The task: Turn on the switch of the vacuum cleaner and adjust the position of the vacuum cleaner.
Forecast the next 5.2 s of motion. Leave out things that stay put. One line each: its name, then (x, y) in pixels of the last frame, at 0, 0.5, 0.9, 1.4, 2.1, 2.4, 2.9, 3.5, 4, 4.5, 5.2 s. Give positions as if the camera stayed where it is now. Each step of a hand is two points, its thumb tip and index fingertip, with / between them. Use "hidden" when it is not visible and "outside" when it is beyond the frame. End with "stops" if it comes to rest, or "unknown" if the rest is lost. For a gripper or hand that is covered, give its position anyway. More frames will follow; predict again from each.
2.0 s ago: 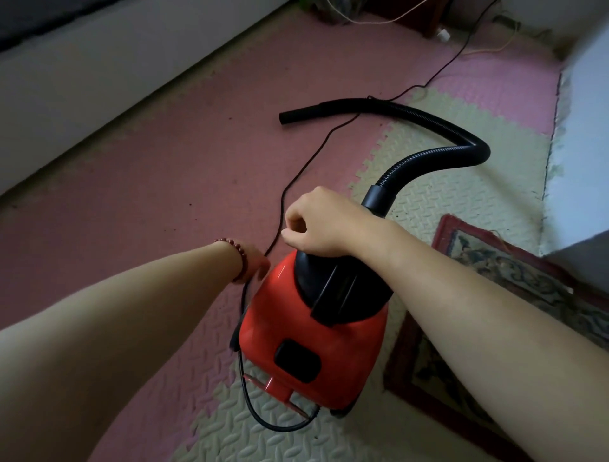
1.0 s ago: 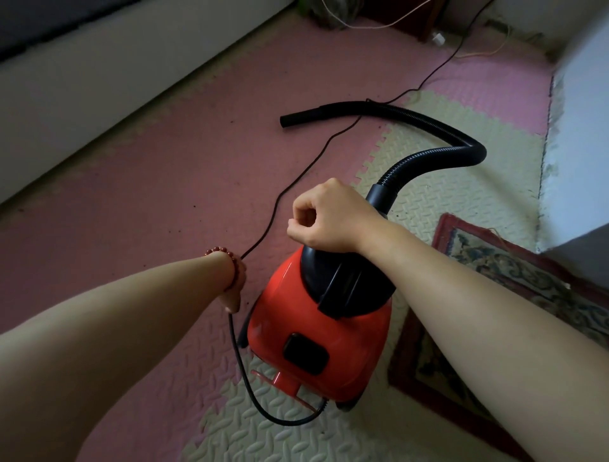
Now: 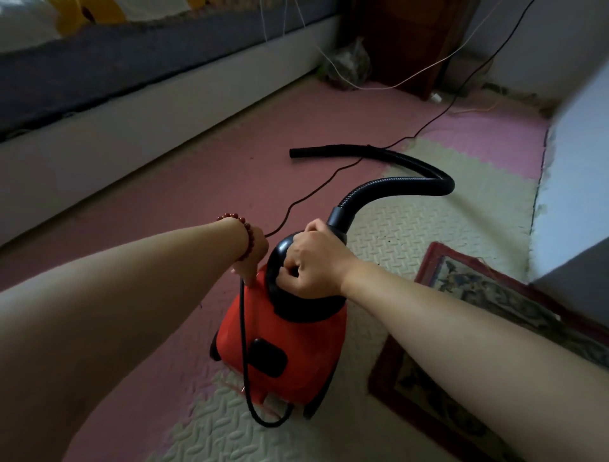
red and black vacuum cleaner: (284, 324) (280, 338) stops
black ribbed vacuum hose: (445, 184) (445, 184) (445, 184) (440, 190) (438, 188) (438, 190) (444, 193) (454, 177) (459, 167) (468, 159) (491, 101)
black power cord: (291, 206) (316, 190) (331, 183) (355, 169) stops
left hand: (254, 282)/(234, 270) (256, 256)/(256, 258) (309, 208)/(317, 209) (340, 240)/(336, 203) (337, 225)/(336, 224) (354, 217)/(350, 202) (357, 224)/(356, 205) (358, 228)/(357, 199) (363, 232)/(360, 202) stops
right hand: (276, 268)/(308, 277) (280, 215)/(293, 232) (329, 207)/(328, 214) (362, 220)/(356, 228) (341, 214)/(341, 221) (352, 222)/(348, 228) (381, 196)/(374, 205) (404, 177)/(392, 191) (406, 175)/(401, 184) (432, 163)/(417, 174) (422, 152)/(425, 154)

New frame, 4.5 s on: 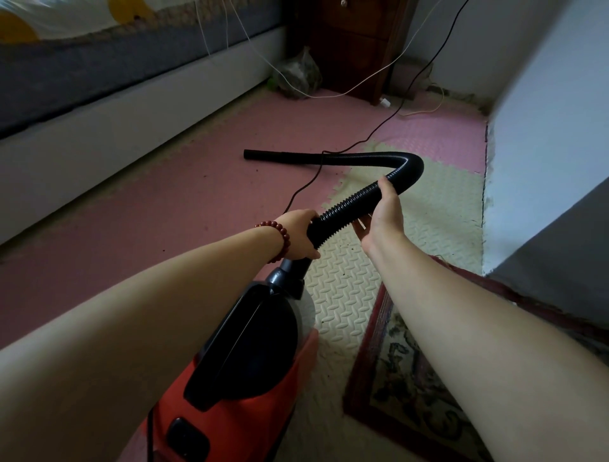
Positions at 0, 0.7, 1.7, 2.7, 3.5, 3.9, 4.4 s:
black ribbed vacuum hose: (413, 165) (430, 109) (440, 90) outside outside outside hidden
left hand: (321, 252)/(318, 219) (321, 249)/(316, 220) (341, 229)/(337, 207) (419, 129)/(418, 126) outside/(453, 12) outside outside
right hand: (378, 174)/(366, 185) (365, 165)/(368, 167) (394, 140)/(386, 150) (448, 56)/(441, 72) outside outside outside

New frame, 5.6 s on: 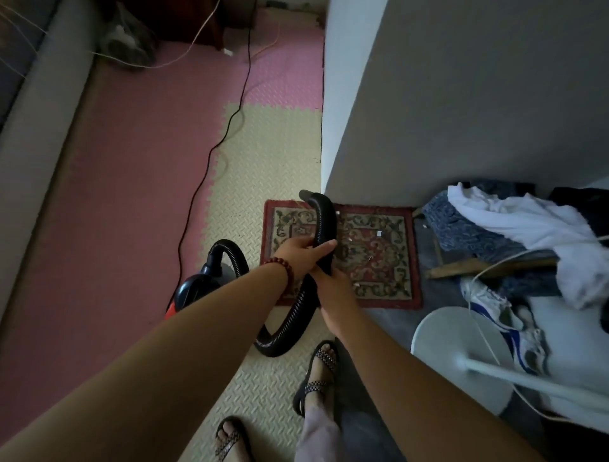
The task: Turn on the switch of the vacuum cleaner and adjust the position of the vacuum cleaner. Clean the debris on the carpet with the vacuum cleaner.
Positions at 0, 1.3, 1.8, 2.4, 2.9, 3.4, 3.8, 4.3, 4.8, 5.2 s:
black ribbed vacuum hose: (281, 343) (339, 398) (303, 379) (294, 353) (284, 361) (263, 374) (255, 380) (245, 383) (245, 377) (246, 375)
left hand: (335, 239)/(329, 247) (392, 377)/(380, 350) (348, 341)/(345, 338) (341, 318)/(339, 313) (316, 330)/(313, 324) (286, 337)/(283, 331) (267, 338)/(265, 329) (229, 345)/(225, 329) (215, 357)/(204, 336) (217, 357)/(192, 337)
right hand: (304, 261)/(304, 258) (383, 333)/(376, 337) (352, 319)/(349, 323) (345, 301)/(346, 303) (335, 308)/(329, 308) (292, 313)/(295, 311) (263, 318)/(272, 314) (236, 324)/(244, 320) (232, 324)/(242, 318) (233, 322)/(244, 315)

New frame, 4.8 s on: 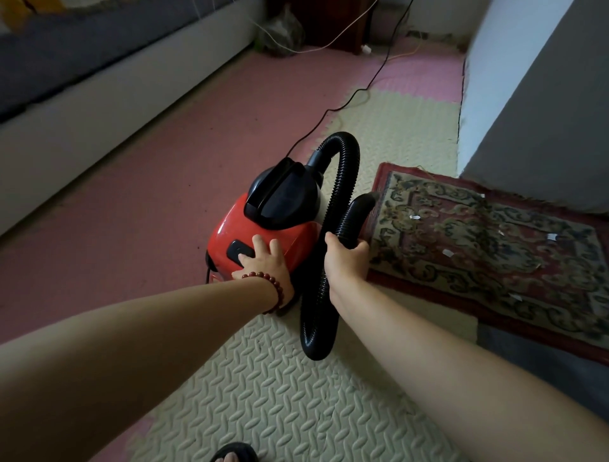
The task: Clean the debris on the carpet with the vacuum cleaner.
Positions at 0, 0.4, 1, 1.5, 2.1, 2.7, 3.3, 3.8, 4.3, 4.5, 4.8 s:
black ribbed vacuum hose: (318, 347) (319, 345) (321, 343) (329, 341) (366, 352) (366, 352) (347, 347) (343, 352) (355, 358) (362, 361) (366, 374)
left hand: (278, 290)/(273, 249) (280, 294)/(255, 243) (274, 279)/(249, 236) (272, 263)/(257, 217) (441, 247)/(439, 256) (479, 282)/(482, 272) (453, 280)/(450, 263) (454, 296)/(449, 276) (477, 314)/(480, 293) (495, 326)/(497, 309) (471, 295)/(458, 284)
right hand: (330, 231)/(342, 240) (330, 232)/(346, 239) (333, 231)/(348, 238) (344, 236)/(353, 243) (433, 229)/(422, 247) (469, 239)/(456, 253) (460, 245)/(456, 256) (456, 250)/(455, 255) (477, 258)/(480, 266) (486, 266)/(485, 274) (490, 278)/(486, 285)

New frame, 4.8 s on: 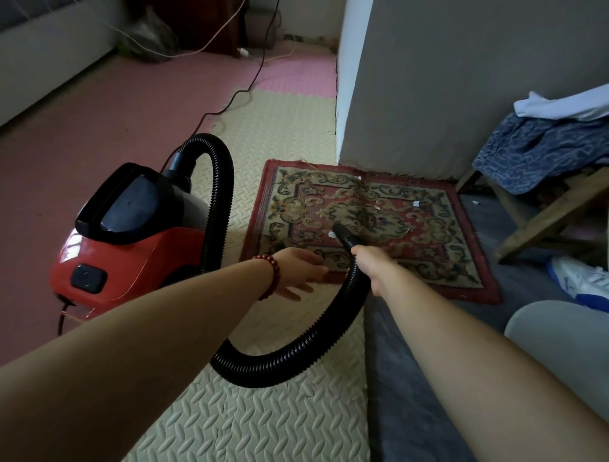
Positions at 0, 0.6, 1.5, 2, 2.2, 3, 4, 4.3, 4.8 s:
black ribbed vacuum hose: (257, 372) (245, 386) (272, 372) (280, 371) (282, 368) (288, 360) (273, 345) (267, 341) (275, 334)
left hand: (329, 269)/(323, 261) (319, 274)/(313, 270) (322, 281)/(327, 278) (327, 283)/(332, 278) (325, 284)/(331, 280) (368, 275)/(365, 282) (362, 281)/(364, 280) (350, 262)/(346, 256) (359, 272)/(354, 245)
right hand: (351, 249)/(354, 256) (327, 259)/(328, 269) (376, 267)/(373, 274) (386, 274)/(381, 282) (390, 275)/(386, 284) (399, 258)/(398, 265) (362, 247)/(364, 258) (337, 243)/(342, 251) (354, 231)/(360, 245)

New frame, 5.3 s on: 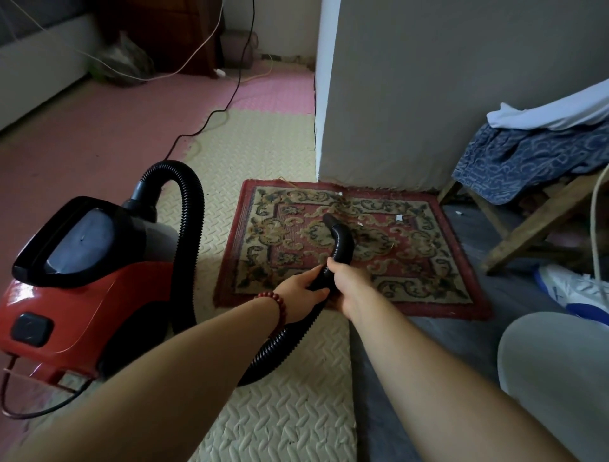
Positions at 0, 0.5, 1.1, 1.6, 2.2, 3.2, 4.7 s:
black ribbed vacuum hose: (250, 371) (234, 374) (240, 368) (227, 372) (256, 345) (281, 320) (283, 341)
left hand: (329, 287)/(328, 260) (322, 289)/(322, 265) (345, 286)/(342, 260) (311, 271)/(320, 256) (306, 246)/(313, 234) (334, 242)/(334, 214) (357, 261)/(363, 230)
right hand: (318, 257)/(326, 272) (318, 261)/(324, 275) (332, 249)/(337, 262) (307, 215)/(310, 230) (305, 193)/(320, 201) (340, 200)/(355, 208) (372, 218)/(368, 226)

